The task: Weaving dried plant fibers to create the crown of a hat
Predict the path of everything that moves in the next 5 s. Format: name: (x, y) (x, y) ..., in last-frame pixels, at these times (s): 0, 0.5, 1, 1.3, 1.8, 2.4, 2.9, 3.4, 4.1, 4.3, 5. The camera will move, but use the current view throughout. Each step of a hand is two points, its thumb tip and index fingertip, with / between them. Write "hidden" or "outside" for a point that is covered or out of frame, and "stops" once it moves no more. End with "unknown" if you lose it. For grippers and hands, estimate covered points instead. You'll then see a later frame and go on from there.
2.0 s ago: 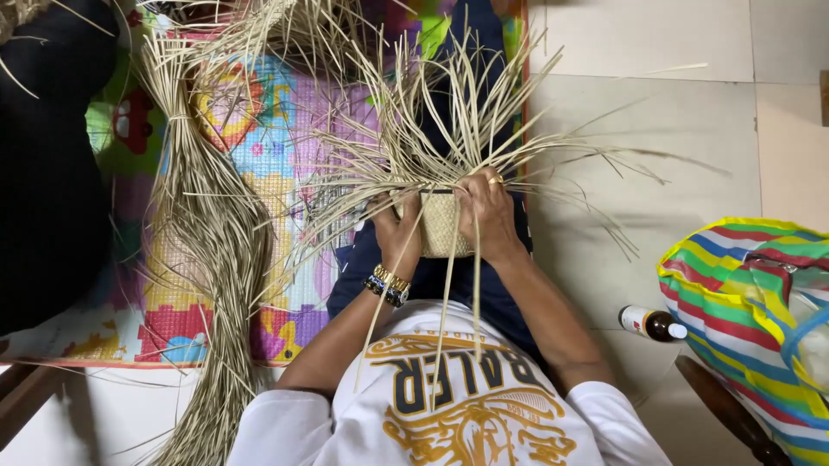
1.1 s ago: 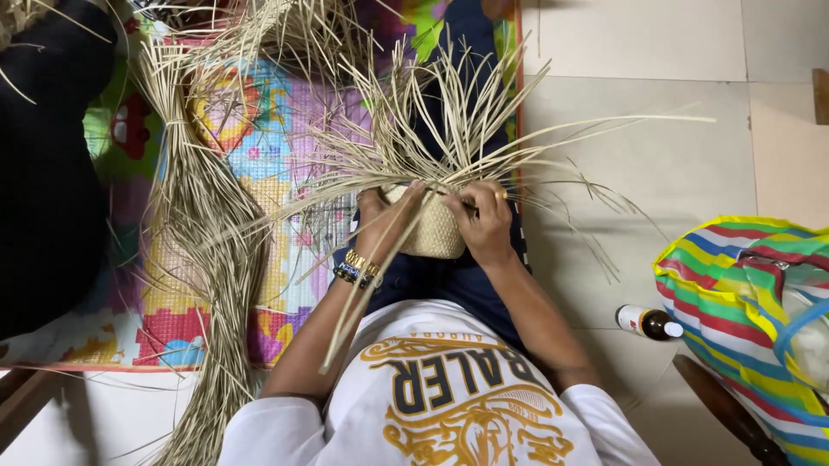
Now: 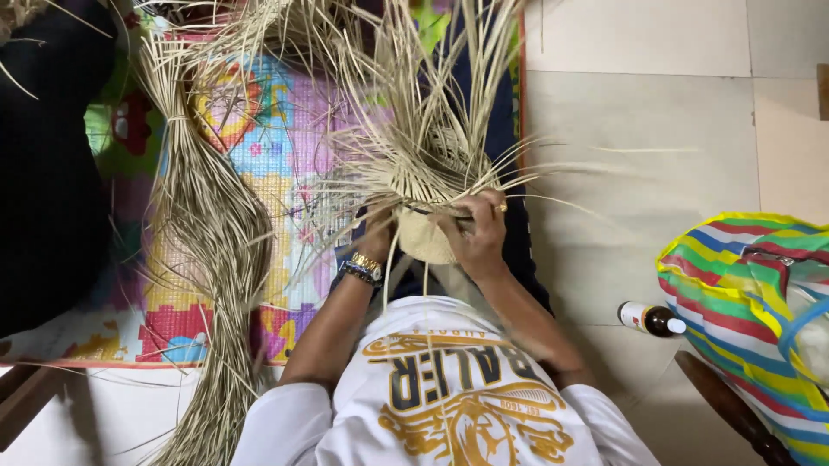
left hand: (401, 215)/(402, 200) (395, 204)/(393, 195) (421, 203)/(399, 192) (422, 202)/(402, 188) (417, 196)/(383, 178) (415, 193)/(386, 185) (419, 204)/(394, 189) (416, 199)/(386, 188) (408, 188)/(379, 183) (400, 195)/(382, 187) (400, 212)/(396, 190)
right hand: (432, 215)/(455, 206) (448, 207)/(446, 207) (431, 195)/(435, 196) (432, 189)/(439, 192) (458, 210)/(476, 195) (445, 203)/(444, 197) (441, 201)/(446, 195) (431, 198)/(440, 197) (457, 192)/(470, 179) (452, 190)/(461, 182) (422, 209)/(438, 201)

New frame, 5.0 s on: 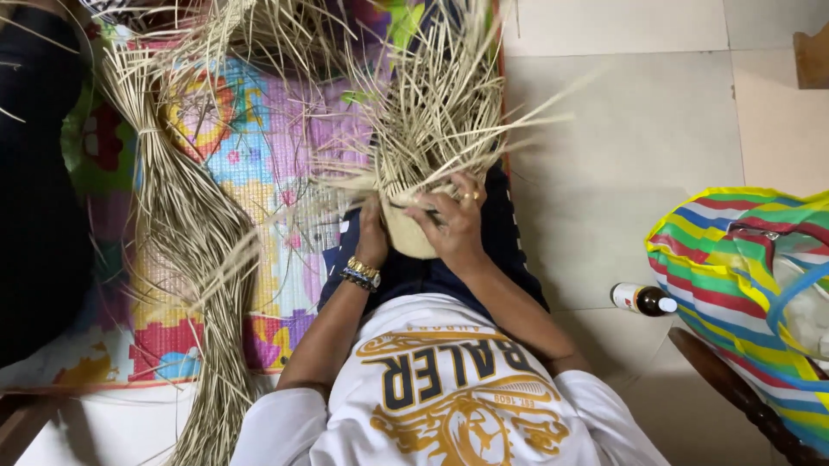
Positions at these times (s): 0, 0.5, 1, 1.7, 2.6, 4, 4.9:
partly woven straw hat crown: (421, 207) (421, 208) (421, 206) (411, 212) (417, 218) (426, 216) (401, 216)
left hand: (386, 214)/(381, 193) (403, 194)/(350, 165) (403, 194)/(389, 182) (371, 195)/(373, 189) (395, 233)/(391, 222) (410, 210)/(405, 207) (353, 213)/(347, 213)
right hand: (404, 210)/(419, 201) (409, 201)/(409, 189) (425, 196)/(437, 155) (466, 189)/(460, 178) (449, 207)/(451, 195) (448, 205)/(449, 202) (463, 209)/(464, 207)

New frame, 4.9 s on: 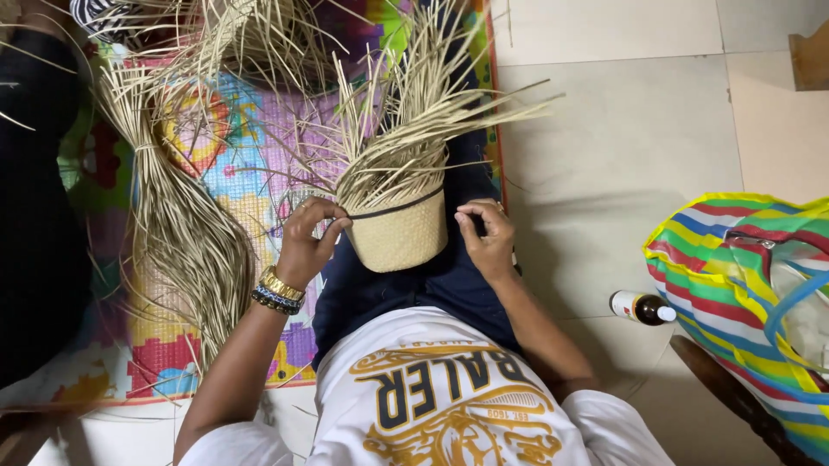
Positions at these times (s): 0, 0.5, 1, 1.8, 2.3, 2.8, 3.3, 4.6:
partly woven straw hat crown: (396, 220) (380, 220) (407, 221) (407, 216) (408, 215) (405, 218) (395, 220) (368, 225)
left hand: (349, 218)/(343, 218) (325, 220)/(321, 222) (391, 219)/(392, 214) (393, 200)/(386, 198) (400, 198)/(391, 195) (394, 204)/(388, 200) (396, 210)/(396, 204) (347, 220)/(348, 212)
right hand: (458, 212)/(459, 210) (436, 210)/(435, 204) (434, 204)/(432, 201) (425, 192)/(428, 189) (427, 191)/(430, 188) (436, 199)/(438, 191) (420, 195)/(417, 192) (391, 194)/(387, 192)

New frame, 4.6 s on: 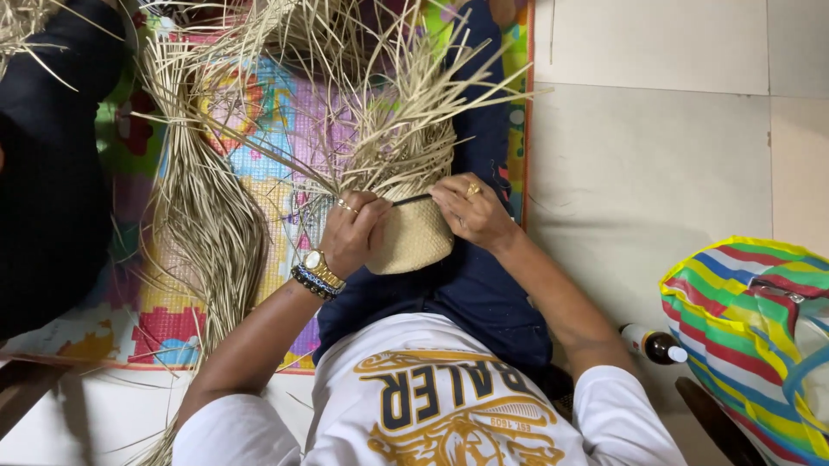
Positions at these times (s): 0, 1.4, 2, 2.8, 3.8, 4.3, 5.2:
partly woven straw hat crown: (405, 220) (461, 230) (473, 226) (472, 231) (493, 234) (488, 238) (475, 230)
left hand: (385, 212)/(387, 204) (438, 236)/(447, 222) (464, 214)/(472, 207) (436, 225)/(445, 215) (479, 212)/(476, 205) (444, 217)/(441, 211) (464, 268)/(460, 232)
right hand: (433, 193)/(429, 191) (480, 225)/(475, 223) (493, 214)/(499, 209) (504, 225)/(505, 224) (504, 223)/(514, 219) (529, 232)/(528, 225) (518, 205)/(506, 196)

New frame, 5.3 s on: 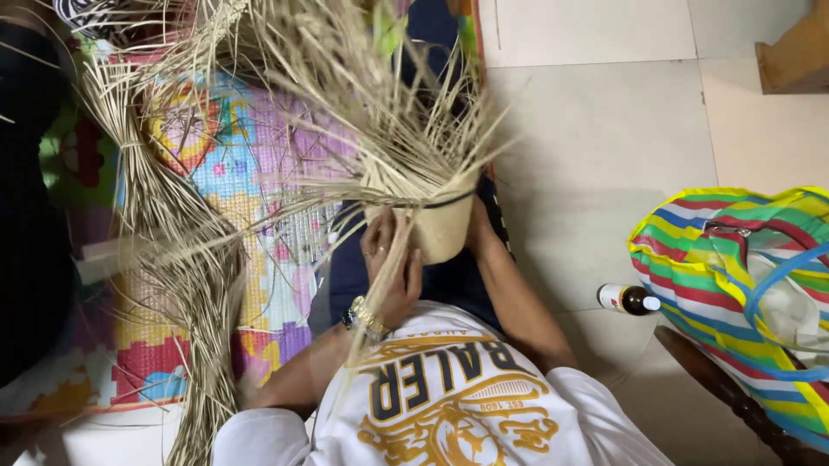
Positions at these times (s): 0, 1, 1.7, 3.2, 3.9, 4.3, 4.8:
left hand: (419, 251)/(404, 218) (395, 210)/(407, 201) (408, 197)/(403, 194) (414, 193)/(414, 189) (408, 197)/(408, 196) (405, 198)/(410, 195) (425, 211)/(426, 207)
right hand: (469, 185)/(458, 179) (442, 202)/(441, 200) (441, 192)/(441, 193) (437, 194)/(435, 192) (447, 202)/(449, 199) (450, 203)/(450, 198) (457, 205)/(459, 201)

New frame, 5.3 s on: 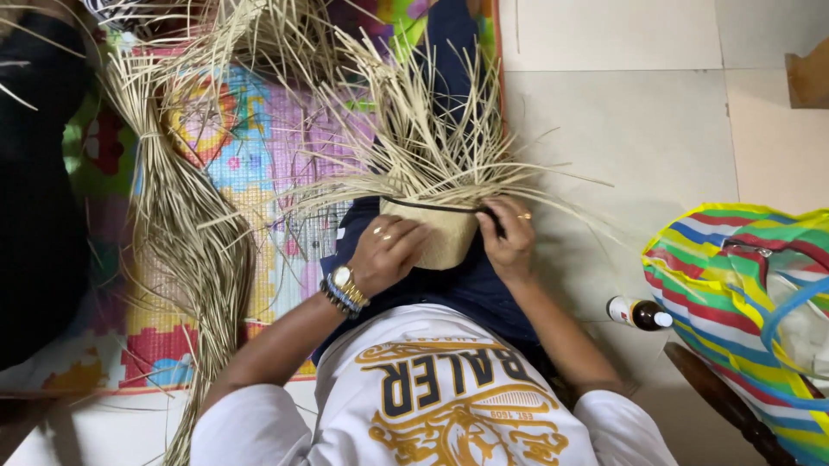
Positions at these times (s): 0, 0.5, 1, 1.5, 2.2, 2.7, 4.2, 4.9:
left hand: (420, 237)/(426, 225) (400, 238)/(406, 238) (413, 248)/(405, 233) (411, 223)/(414, 208) (416, 196)/(415, 191) (422, 191)/(418, 187) (396, 236)/(393, 225) (394, 236)/(390, 219)
right hand: (480, 212)/(485, 202) (502, 223)/(485, 205) (483, 215)/(485, 206) (461, 198)/(462, 187) (447, 185)/(447, 182) (445, 185)/(444, 184) (491, 210)/(483, 195) (398, 244)/(398, 245)

